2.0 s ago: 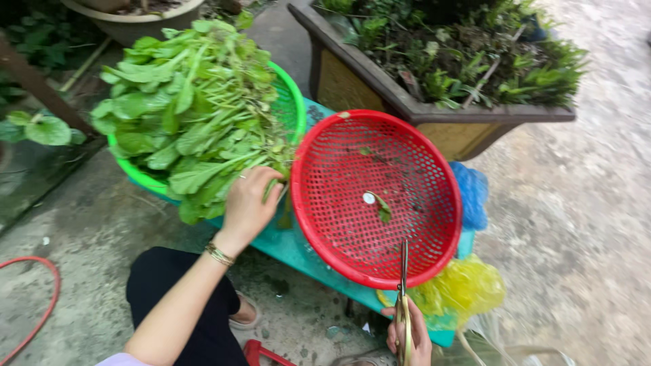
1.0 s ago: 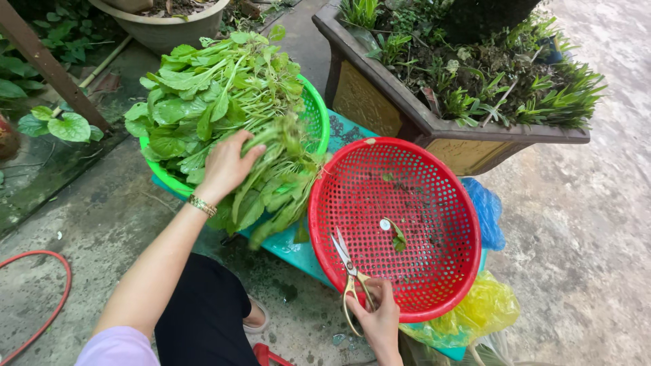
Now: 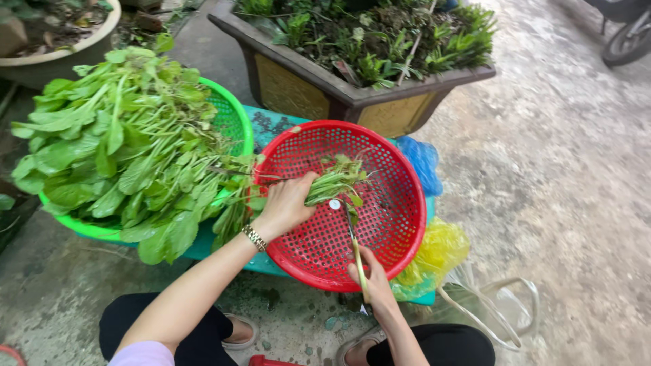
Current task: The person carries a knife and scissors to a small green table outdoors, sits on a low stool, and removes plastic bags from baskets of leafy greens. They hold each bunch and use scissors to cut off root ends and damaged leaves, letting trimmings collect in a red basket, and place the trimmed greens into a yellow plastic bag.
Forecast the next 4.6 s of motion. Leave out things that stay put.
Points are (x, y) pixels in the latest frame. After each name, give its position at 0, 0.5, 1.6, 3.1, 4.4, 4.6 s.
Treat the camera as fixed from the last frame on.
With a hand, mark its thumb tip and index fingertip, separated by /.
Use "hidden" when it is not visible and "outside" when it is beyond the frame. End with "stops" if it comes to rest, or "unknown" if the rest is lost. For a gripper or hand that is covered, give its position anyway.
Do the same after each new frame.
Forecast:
gold-handled scissors: (355, 247) (345, 245) (377, 237) (392, 209) (355, 196) (377, 187)
bunch of leafy greens: (317, 189) (314, 215) (301, 225) (329, 238) (314, 227) (307, 226)
left hand: (314, 204)/(316, 180) (315, 233)/(317, 214) (311, 217)/(330, 206) (343, 238)/(339, 213) (329, 238)/(331, 204) (320, 236)/(316, 203)
right hand: (348, 265)/(352, 244) (339, 253)/(339, 257) (355, 261)/(356, 257) (363, 214)/(355, 220) (337, 224)/(357, 219) (359, 198)/(369, 204)

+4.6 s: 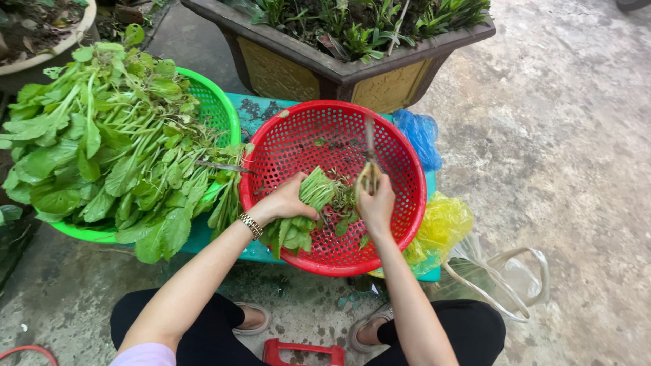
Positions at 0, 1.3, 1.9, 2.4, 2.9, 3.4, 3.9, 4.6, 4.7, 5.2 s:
gold-handled scissors: (370, 163) (380, 174) (370, 183) (375, 192) stops
yellow plastic bag: (438, 229) (438, 229) (438, 229) (438, 229) (438, 229) (438, 229) (438, 229) (438, 229) (438, 229) (432, 246)
bunch of leafy greens: (303, 208) (310, 210) (260, 206) (324, 205) (376, 198) (376, 215) (375, 214) (489, 237) (485, 246) (468, 261)
left hand: (316, 218)/(311, 184) (321, 219)/(323, 188) (265, 183)/(305, 177) (332, 184)/(323, 172) (295, 197)/(296, 194) (316, 223)/(328, 187) (330, 191)/(327, 181) (379, 245)/(383, 232) (395, 268)/(405, 261) (407, 291)/(409, 285)
right hand: (353, 175)/(365, 181) (348, 186)/(359, 188) (367, 196)/(381, 196) (321, 205)/(327, 186) (369, 205)/(367, 192) (370, 222)/(360, 204) (369, 221)/(363, 209) (478, 236)/(481, 226) (473, 245)/(479, 234) (460, 255)/(463, 246)

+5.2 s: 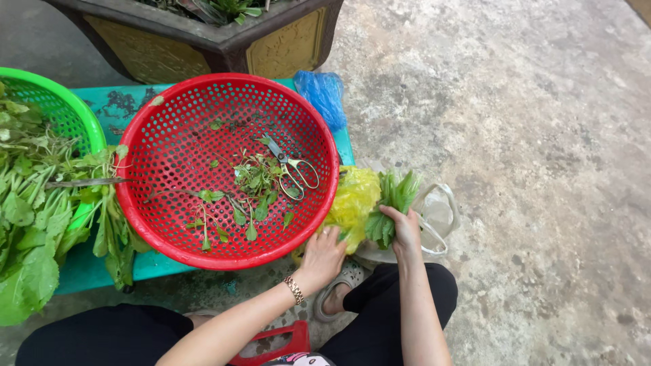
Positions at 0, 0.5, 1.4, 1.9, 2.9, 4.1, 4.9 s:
gold-handled scissors: (286, 163) (286, 163) (286, 163) (286, 163) (284, 179) (284, 217) (274, 228)
yellow plastic bag: (351, 203) (319, 136) (233, 119) (224, 125) stops
bunch of leafy greens: (392, 207) (438, 177) (258, 96) (258, 130) (259, 122) stops
small leafy sprig: (205, 211) (205, 211) (205, 211) (205, 211) (213, 207) (211, 214) (213, 225)
left hand: (341, 252)/(342, 246) (290, 90)/(307, 85) (176, 98)/(190, 72) (194, 110)/(202, 72) (266, 209)/(261, 206) (222, 223)/(207, 212) (222, 225)/(214, 202)
right hand: (382, 204)/(385, 195) (428, 178)/(429, 165) (255, 104)/(245, 67) (248, 151)/(225, 121) (303, 190)/(305, 172) (296, 235)/(295, 222) (295, 241)/(298, 242)

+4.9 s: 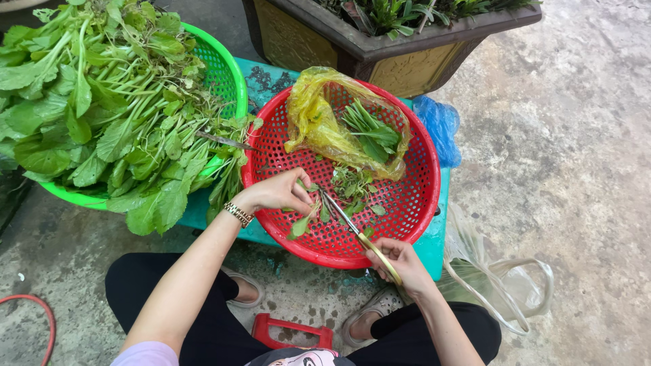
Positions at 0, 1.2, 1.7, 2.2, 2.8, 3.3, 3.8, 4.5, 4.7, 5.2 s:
gold-handled scissors: (361, 237) (364, 212) (346, 229) (351, 234) (351, 257) (361, 258) (358, 267) (360, 264) (361, 265) (339, 269)
bunch of leafy greens: (228, 178) (228, 178) (231, 168) (225, 165) (286, 201) (304, 240) (295, 239) (284, 225) (288, 210) (293, 217)
left hand: (308, 214)/(308, 190) (167, 142)/(167, 138) (249, 188)/(211, 166) (234, 159)/(228, 162) (297, 189)/(307, 187) (315, 228)/(327, 230) (310, 230)/(314, 238) (299, 241)/(309, 224) (303, 227)/(314, 196) (314, 228)/(315, 213)
right hand: (368, 254)/(369, 256) (366, 235)/(360, 228) (351, 252)/(347, 248) (358, 257)/(352, 252) (368, 285)/(347, 261) (365, 276)/(360, 272) (363, 299)/(356, 271) (379, 276)/(351, 284) (374, 285)/(350, 280) (333, 295)/(334, 279)

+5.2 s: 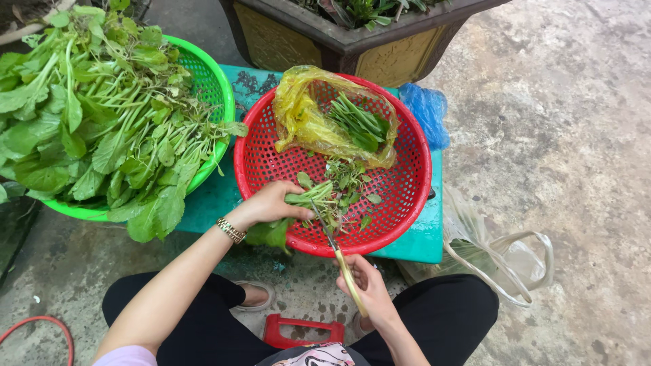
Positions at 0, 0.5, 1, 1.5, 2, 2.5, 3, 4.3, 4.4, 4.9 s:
gold-handled scissors: (339, 254) (376, 238) (367, 234) (391, 244) (391, 245) (369, 218) (374, 222) (371, 230) (369, 229) (355, 239)
bunch of leafy greens: (290, 208) (278, 199) (270, 188) (338, 100) (341, 120) stops
bunch of leafy greens: hidden hidden hidden hidden hidden (175, 167) (180, 163) (174, 154) (163, 146) (284, 196)
left hand: (311, 218)/(311, 203) (283, 174)/(297, 184) (278, 165)/(280, 178) (349, 108)/(360, 92) (277, 109)/(277, 94) (178, 155)/(179, 151) (216, 164)/(189, 161) (179, 135)/(164, 125) (177, 135)/(161, 121) (293, 187)/(302, 166)
right hand: (336, 281)/(336, 266) (385, 256)/(365, 249) (362, 260)/(361, 242) (389, 266)/(382, 254) (392, 270)/(383, 256) (372, 239)/(365, 230) (379, 244)/(370, 235) (377, 252)/(367, 244) (375, 252)/(365, 245) (362, 277)/(352, 245)

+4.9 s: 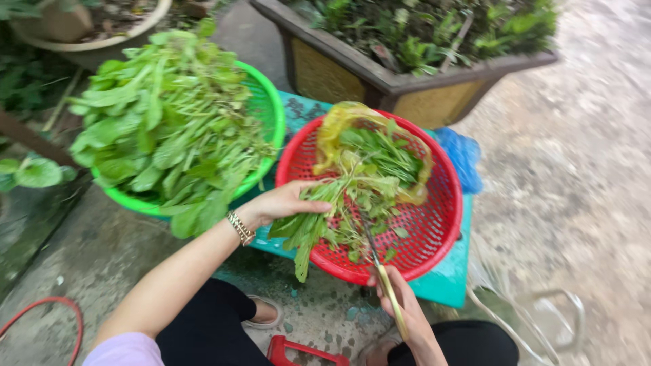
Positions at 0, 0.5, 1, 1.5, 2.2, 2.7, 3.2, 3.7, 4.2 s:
gold-handled scissors: (378, 266) (379, 263) (377, 266) (385, 273) (378, 280) (390, 282) (377, 282) (376, 289) (392, 296)
bunch of leafy greens: (317, 213) (334, 237) (330, 238) (321, 236) (312, 230) (309, 209) (312, 214) (312, 221) (384, 156)
left hand: (329, 207)/(338, 189) (351, 246)/(356, 228) (344, 257)/(345, 222) (335, 243)/(338, 226) (331, 230)/(338, 232) (322, 209)/(326, 204) (318, 209)/(325, 206) (322, 221)/(331, 209) (381, 162)/(397, 151)
right hand: (382, 304)/(373, 272) (380, 288)/(370, 275) (380, 283)/(369, 290) (384, 291)/(373, 297) (380, 297)/(364, 299) (391, 300)/(376, 301) (375, 308)/(360, 289) (378, 305)/(360, 309) (392, 315)/(375, 316)

